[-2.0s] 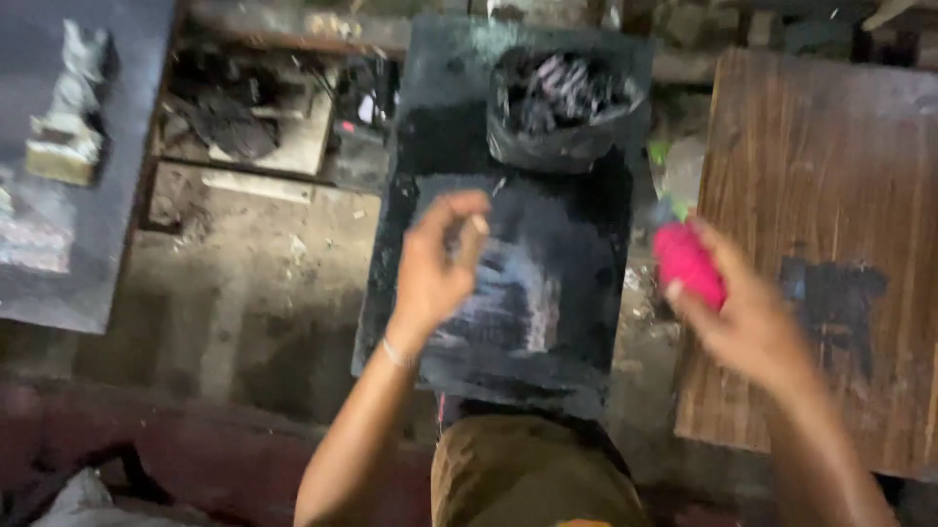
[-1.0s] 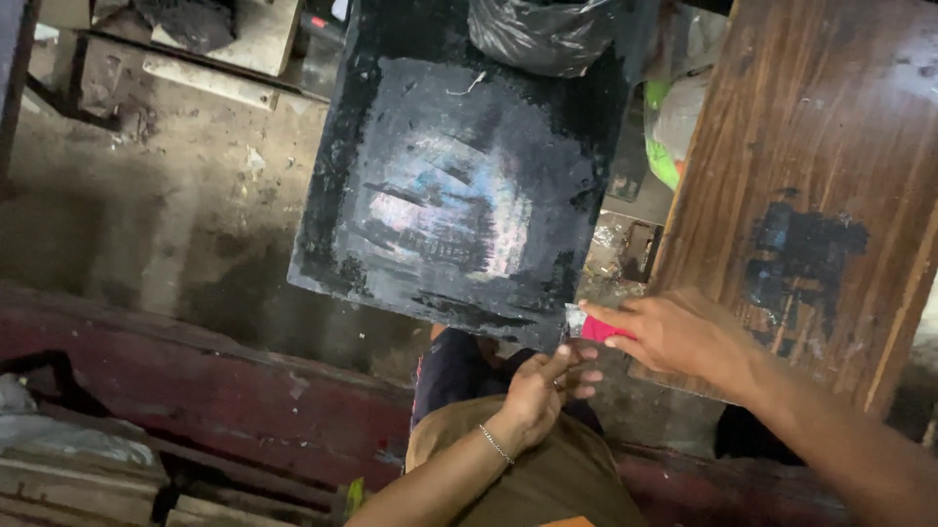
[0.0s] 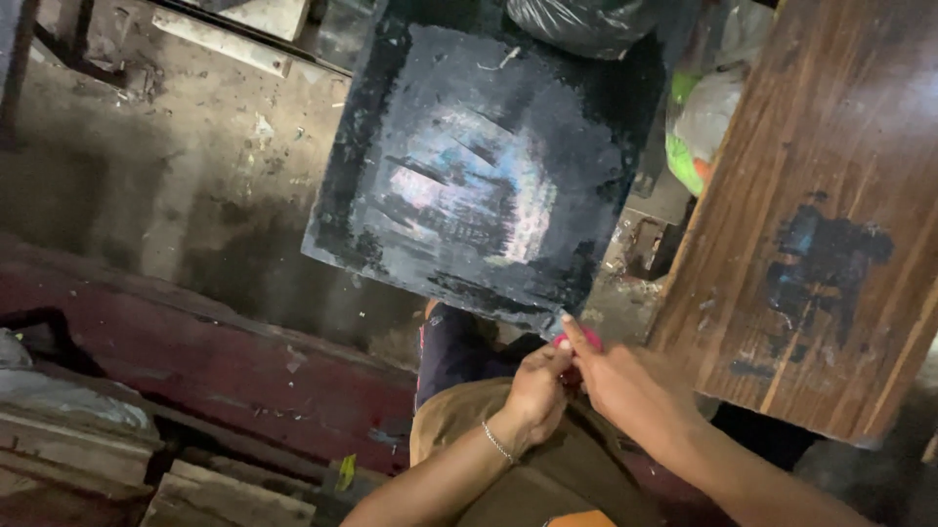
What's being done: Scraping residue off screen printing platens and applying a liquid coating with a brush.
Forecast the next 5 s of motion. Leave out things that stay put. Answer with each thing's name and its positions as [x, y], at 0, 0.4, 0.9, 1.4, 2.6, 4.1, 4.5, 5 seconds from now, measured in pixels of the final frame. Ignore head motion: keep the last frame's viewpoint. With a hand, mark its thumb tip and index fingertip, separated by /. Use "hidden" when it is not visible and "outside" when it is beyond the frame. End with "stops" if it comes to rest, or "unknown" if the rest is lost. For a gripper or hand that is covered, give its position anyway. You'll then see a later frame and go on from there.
pink-handled scraper: [575, 337] [493, 295] [353, 240] [324, 227] [349, 258] [465, 8] [424, 179] [367, 300]
crumpled clump of gray residue: hidden hidden hidden hidden [354, 217] outside outside outside
left hand: [571, 342]/[572, 363] [488, 301]/[490, 329] [347, 242]/[342, 277] [334, 238]/[304, 260] [345, 266]/[359, 286] [479, 19]/[476, 39] outside/[405, 33] [369, 291]/[352, 299]
right hand: [588, 364]/[565, 319] [517, 332]/[493, 285] [335, 267]/[354, 224] [297, 236]/[343, 224] [323, 293]/[361, 258] outside [404, 214]/[449, 153] [340, 336]/[379, 295]

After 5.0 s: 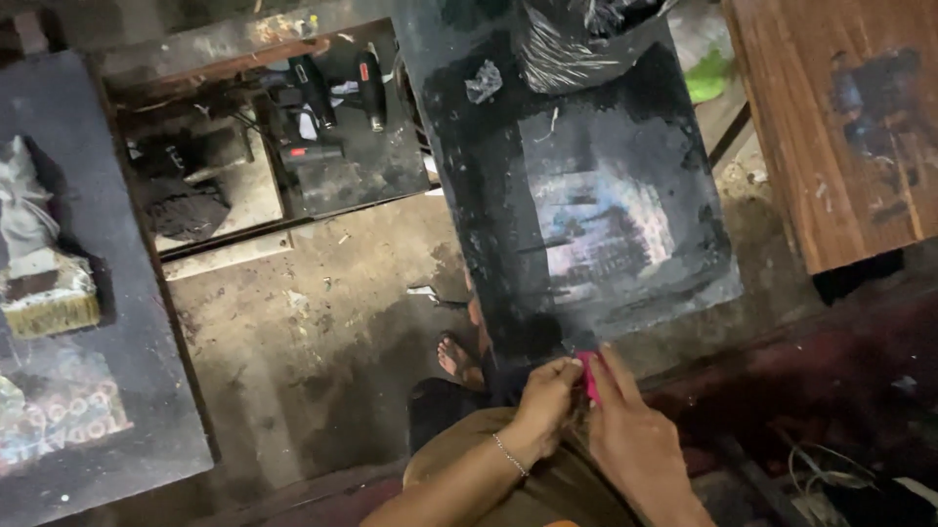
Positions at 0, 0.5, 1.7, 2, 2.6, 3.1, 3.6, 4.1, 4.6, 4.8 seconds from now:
pink-handled scraper: [588, 370] [576, 349] [574, 214] [609, 308] [622, 373] [608, 361] [597, 309] [543, 130] [588, 225] [620, 296]
left hand: [581, 362]/[578, 377] [576, 348]/[607, 365] [508, 98]/[525, 124] [511, 158]/[492, 172] [613, 362]/[616, 399] [604, 362]/[617, 374] [600, 325]/[614, 335] [550, 150]/[559, 152] [534, 134]/[554, 136] [576, 199]/[577, 226]
right hand: [593, 412]/[593, 360] [590, 412]/[587, 349] [583, 242]/[585, 185] [615, 339]/[614, 284] [616, 386]/[629, 340] [613, 387]/[613, 346] [618, 349]/[603, 295] [547, 150]/[540, 110] [583, 241]/[579, 203] [624, 308]/[619, 274]

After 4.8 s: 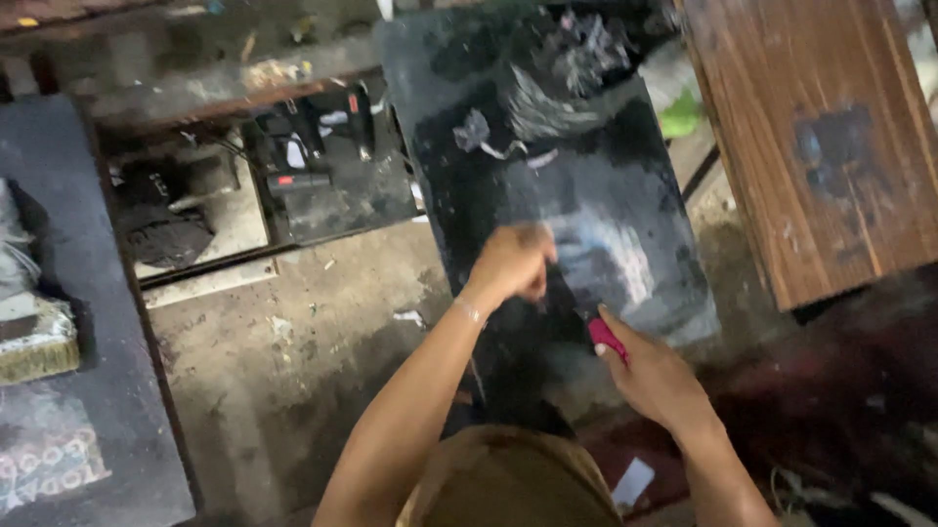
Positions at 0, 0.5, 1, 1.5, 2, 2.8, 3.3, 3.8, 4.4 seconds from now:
pink-handled scraper: [604, 335] [604, 354] [612, 343] [577, 264] [548, 184] [641, 373] [643, 323] [574, 188] [630, 255]
left hand: [559, 242]/[561, 268] [611, 363]/[635, 369] [609, 351]/[627, 376] [596, 276]/[613, 294] [552, 185]/[561, 202] [652, 375]/[650, 411] [650, 326]/[666, 336] [574, 194]/[586, 213] [539, 167]/[570, 171]
right hand: [608, 348]/[602, 313] [617, 387]/[610, 345] [621, 380]/[615, 330] [604, 304]/[583, 252] [568, 214]/[544, 166] [653, 418]/[650, 359] [654, 365]/[641, 315] [588, 199]/[581, 167] [638, 270]/[628, 230]

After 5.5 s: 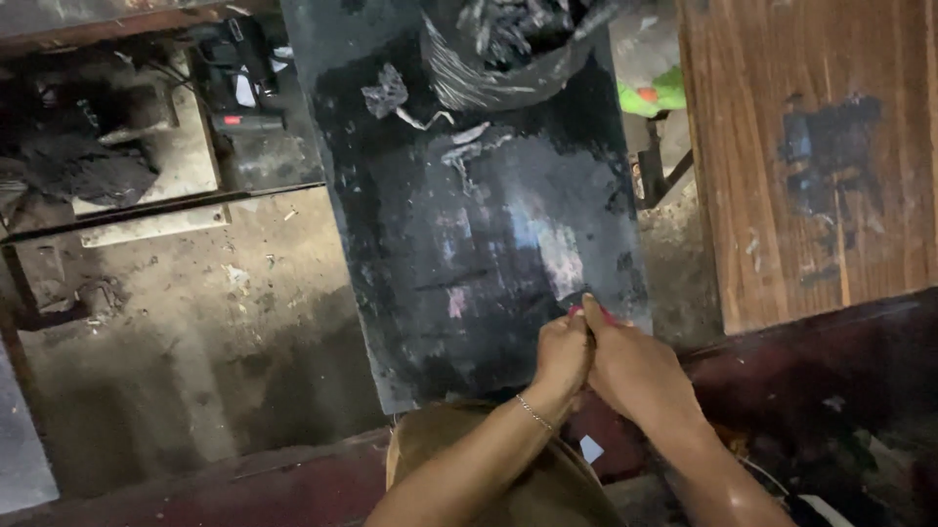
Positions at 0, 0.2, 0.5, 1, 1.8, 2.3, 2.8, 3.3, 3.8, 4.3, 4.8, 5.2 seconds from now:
pink-handled scraper: [583, 309] [573, 279] [552, 222] [522, 168] [614, 367] [599, 257] [540, 157] [634, 299] [645, 348] [585, 161] [563, 230] [636, 308]
left hand: [582, 314]/[600, 336] [581, 285]/[599, 305] [564, 219]/[588, 240] [519, 149]/[533, 159] [621, 371]/[640, 377] [597, 266]/[597, 282] [537, 165]/[551, 180] [548, 242]/[557, 231] [632, 355]/[633, 383] [589, 171]/[593, 191] [498, 168]/[521, 174] [505, 211]/[519, 196]
right hand: [602, 370]/[591, 306] [590, 332]/[584, 281] [567, 263]/[560, 231] [532, 187]/[513, 137] [631, 418]/[627, 361] [618, 297]/[605, 247] [564, 186]/[541, 139] [641, 318]/[636, 268] [655, 396]/[656, 337] [610, 197]/[595, 147] [575, 256]/[556, 203] [644, 333]/[631, 275]

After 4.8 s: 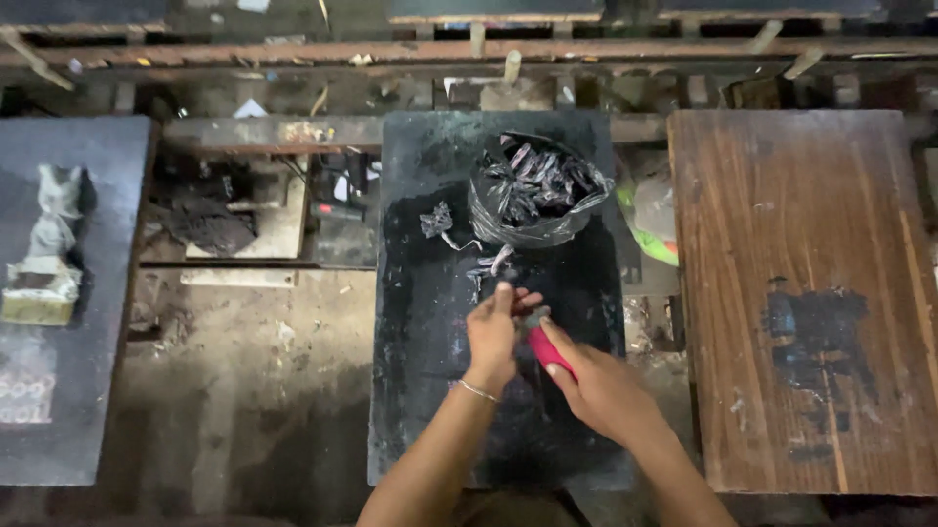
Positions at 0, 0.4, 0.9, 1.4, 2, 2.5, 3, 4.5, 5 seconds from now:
pink-handled scraper: [547, 344] [604, 429] [626, 488] [598, 307] [585, 372] [615, 466] [572, 459] [527, 285] [520, 303]
crumpled clump of gray residue: [435, 221] [435, 221] [435, 221] [435, 221] [435, 221] [435, 221] [435, 221] [492, 252] [482, 266]
left hand: [505, 285]/[525, 293] [504, 319]/[519, 309] [626, 491]/[634, 501] [596, 316]/[593, 332] [514, 288]/[525, 296] [490, 276]/[478, 272] [503, 366]/[487, 331] [509, 281]/[501, 253] [488, 275]/[496, 264]
right hand: [552, 368]/[545, 321] [606, 455]/[604, 398] outside/[634, 479] [610, 346]/[608, 298] [587, 397]/[600, 336] [616, 492]/[627, 431] [578, 485]/[578, 440] [530, 301]/[527, 267] [521, 323]/[524, 284]

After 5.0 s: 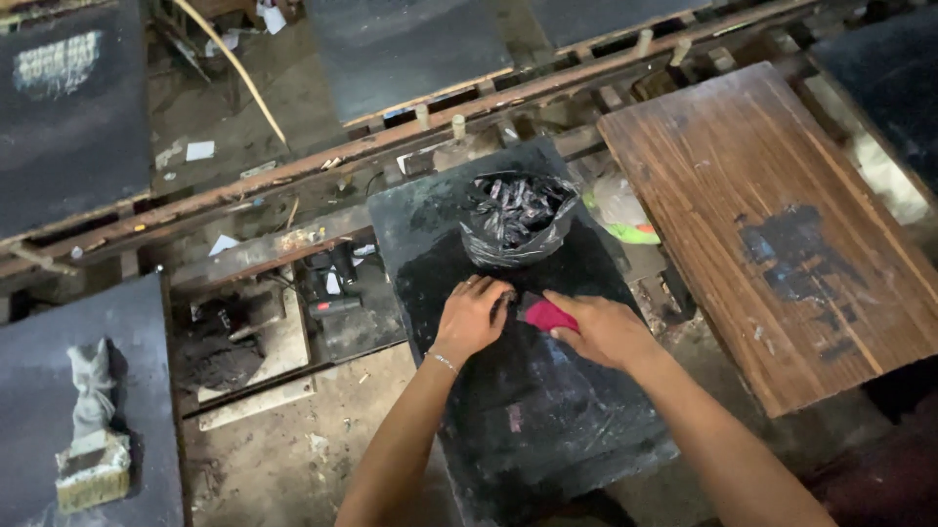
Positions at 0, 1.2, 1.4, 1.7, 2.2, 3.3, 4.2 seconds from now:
pink-handled scraper: [545, 315] [616, 404] [628, 413] [640, 416] [662, 415] [626, 418] [550, 295]
crumpled clump of gray residue: [498, 297] [485, 283] [490, 290] [527, 192] [543, 188] hidden hidden
left hand: [507, 302]/[510, 290] [489, 291]/[490, 284] [508, 287]/[509, 287] [550, 185]/[551, 188] [543, 180]/[537, 172] [483, 296]/[484, 298] [489, 305]/[485, 300]
right hand: [554, 331]/[542, 297] [617, 425]/[616, 373] [628, 430]/[626, 378] [640, 433]/[641, 384] [661, 426]/[658, 389] [626, 436]/[625, 386] [557, 309]/[565, 309]

